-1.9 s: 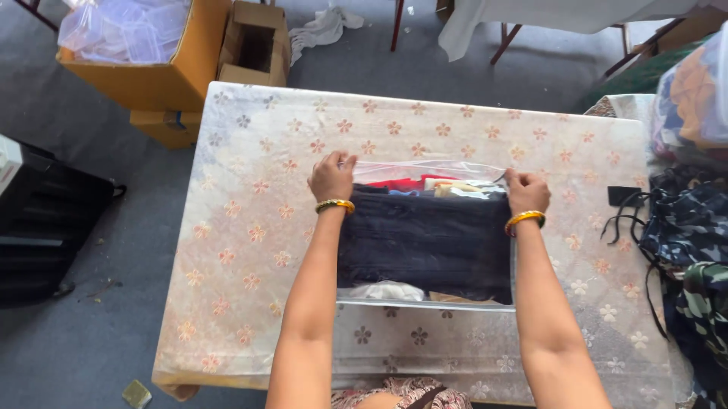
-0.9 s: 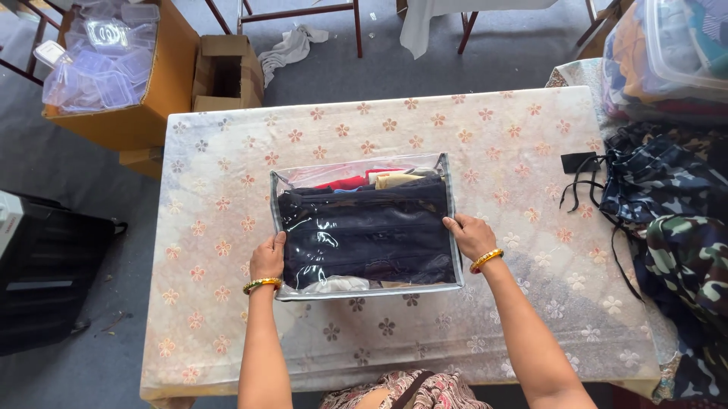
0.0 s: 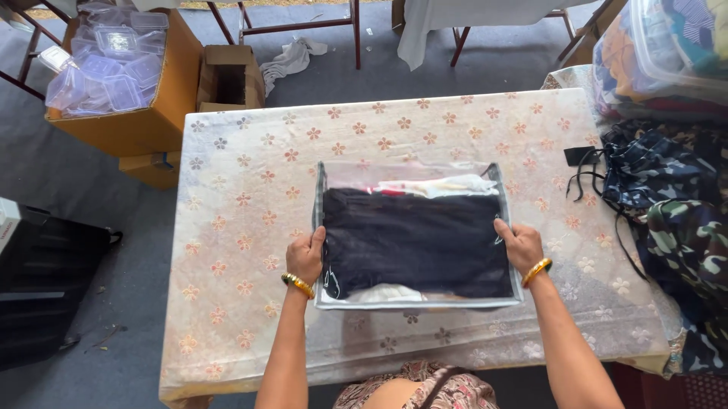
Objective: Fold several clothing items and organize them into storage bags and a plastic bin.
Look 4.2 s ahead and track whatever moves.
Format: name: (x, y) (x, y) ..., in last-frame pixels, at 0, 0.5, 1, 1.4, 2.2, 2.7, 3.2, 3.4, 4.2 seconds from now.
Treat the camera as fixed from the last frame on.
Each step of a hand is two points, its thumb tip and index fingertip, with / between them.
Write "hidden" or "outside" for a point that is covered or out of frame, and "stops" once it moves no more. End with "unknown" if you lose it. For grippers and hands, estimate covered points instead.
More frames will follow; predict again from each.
clear storage bag of folded clothes: (414, 239) (404, 255) (404, 256) (405, 257) (429, 258) (551, 271) (594, 279) (595, 275) (686, 168)
left hand: (322, 228)/(318, 251) (337, 254)/(312, 259) (342, 258)/(314, 266) (342, 257)/(314, 267) (347, 257)/(334, 282) (465, 251)/(445, 271) (522, 258)/(499, 271) (524, 254)/(502, 269) (612, 172)/(592, 190)
right hand: (494, 222)/(509, 245) (491, 259)/(509, 269) (486, 256)/(506, 271) (487, 258)/(508, 273) (518, 253)/(537, 273) (655, 268)/(663, 292) (687, 286)/(695, 314) (694, 279)/(695, 297) outside

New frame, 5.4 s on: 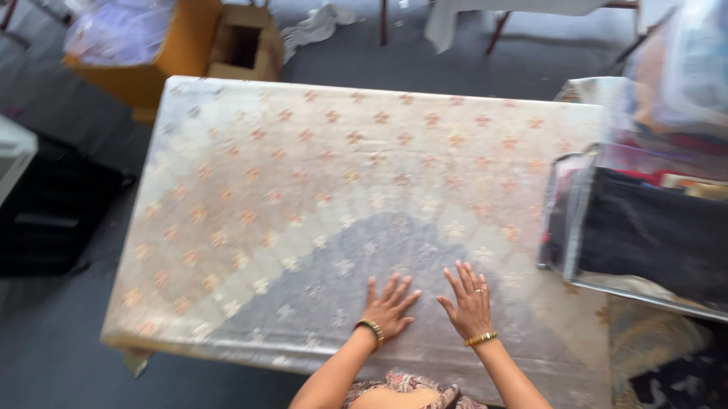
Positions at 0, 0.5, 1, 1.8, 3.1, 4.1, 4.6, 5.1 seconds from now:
magenta strappy dress: outside outside outside outside (328, 277) (297, 219) (310, 219) (313, 223)
left hand: (410, 316)/(413, 289) (201, 294)/(175, 284) (248, 266)/(226, 248) (290, 309)/(283, 280) (266, 259)/(285, 230) (226, 290)/(226, 280) (305, 260)/(334, 237) (235, 259)/(245, 255)
right hand: (439, 296)/(444, 271) (427, 287)/(439, 260) (605, 335)/(605, 330) outside (419, 280)/(428, 252) (421, 305)/(418, 292) (377, 302)/(376, 271) (415, 306)/(406, 295)

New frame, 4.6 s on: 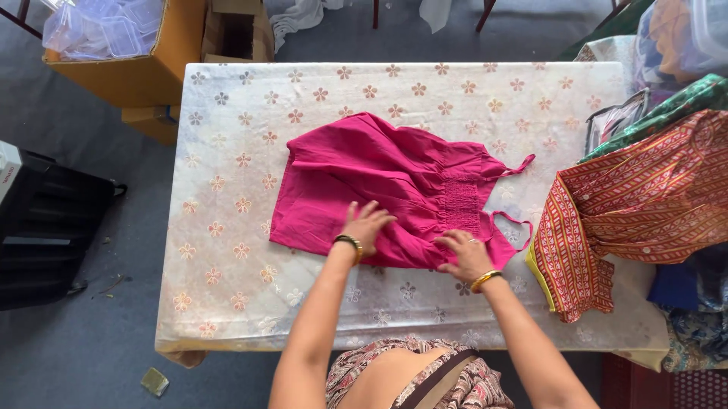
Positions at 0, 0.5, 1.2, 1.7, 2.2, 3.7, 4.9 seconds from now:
magenta strappy dress: (387, 191) (390, 194) (385, 201) (387, 199) (392, 214) (391, 224) (394, 244)
left hand: (366, 238)/(391, 212) (298, 244)/(305, 239) (285, 235)/(279, 234) (301, 263)/(322, 237) (307, 300)/(331, 269) (300, 233)/(303, 221) (298, 262)/(265, 247)
right hand: (442, 269)/(435, 239) (476, 268)/(465, 259) (481, 243)/(486, 232) (477, 252)/(465, 237) (493, 275)/(476, 257) (377, 252)/(363, 246) (449, 257)/(441, 237)

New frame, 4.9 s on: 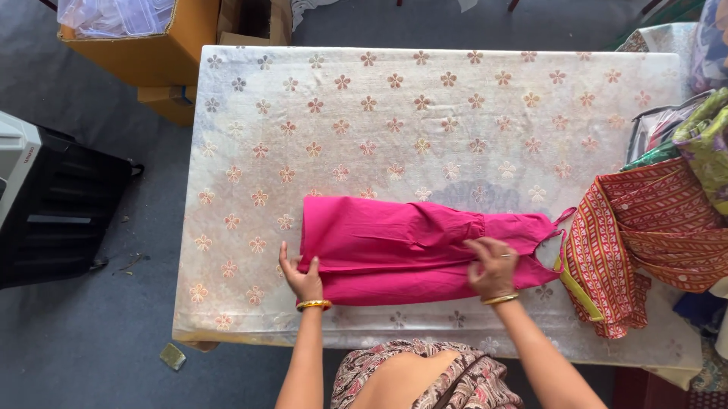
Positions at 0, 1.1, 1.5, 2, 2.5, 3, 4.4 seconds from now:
magenta strappy dress: (421, 250) (421, 248) (423, 248) (435, 239) (449, 247) (453, 246) (410, 247)
left hand: (316, 260)/(283, 243) (317, 258)/(311, 261) (357, 254)/(366, 242) (381, 255)/(379, 236) (409, 249)/(398, 219) (424, 264)/(423, 232) (372, 220)/(367, 202)
right hand: (475, 262)/(468, 241) (391, 251)/(387, 231) (379, 269)/(375, 238) (388, 262)/(382, 242) (395, 279)/(389, 256) (482, 269)/(486, 265) (394, 283)/(393, 249)

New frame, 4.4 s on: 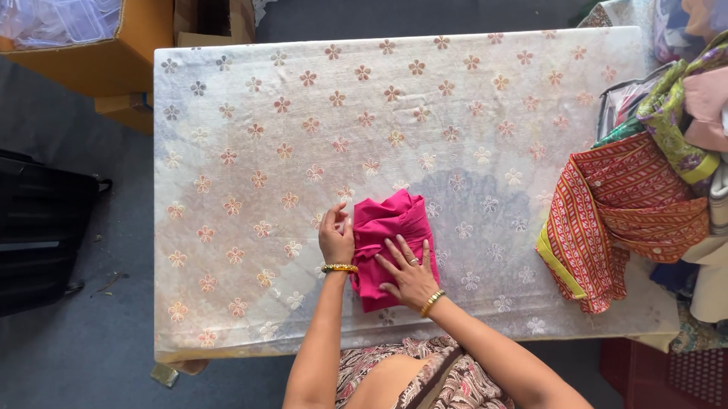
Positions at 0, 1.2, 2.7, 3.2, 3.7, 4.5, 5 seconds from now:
magenta strappy dress: (392, 248) (402, 224) hidden hidden hidden hidden hidden
white shirt: outside outside outside outside outside (471, 186) (415, 195)
left hand: (351, 223)/(344, 205) (383, 243)/(344, 227) (489, 270)/(491, 249) (487, 281)/(481, 259) (486, 285)/(482, 261) (346, 220)/(367, 210) (342, 201)/(335, 182)
right hand: (379, 286)/(374, 252) (393, 272)/(386, 229) unknown

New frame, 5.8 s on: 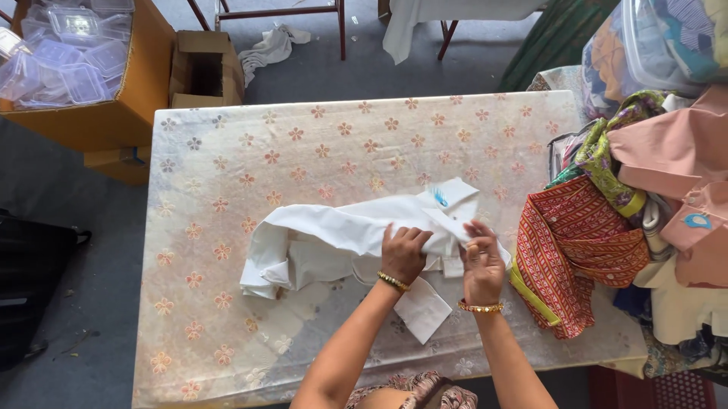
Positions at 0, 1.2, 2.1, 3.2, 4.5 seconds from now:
white shirt: (370, 241) (554, 209) (383, 203) (377, 184) (374, 207)
left hand: (421, 246)/(432, 233) (554, 337)/(593, 335) (311, 243)/(301, 232) (254, 210)/(229, 197) (288, 284)/(288, 278)
right hand: (475, 244)/(475, 236) (390, 174)/(411, 146) (405, 238)/(400, 208) (497, 220)/(493, 217) (431, 211)/(435, 198)

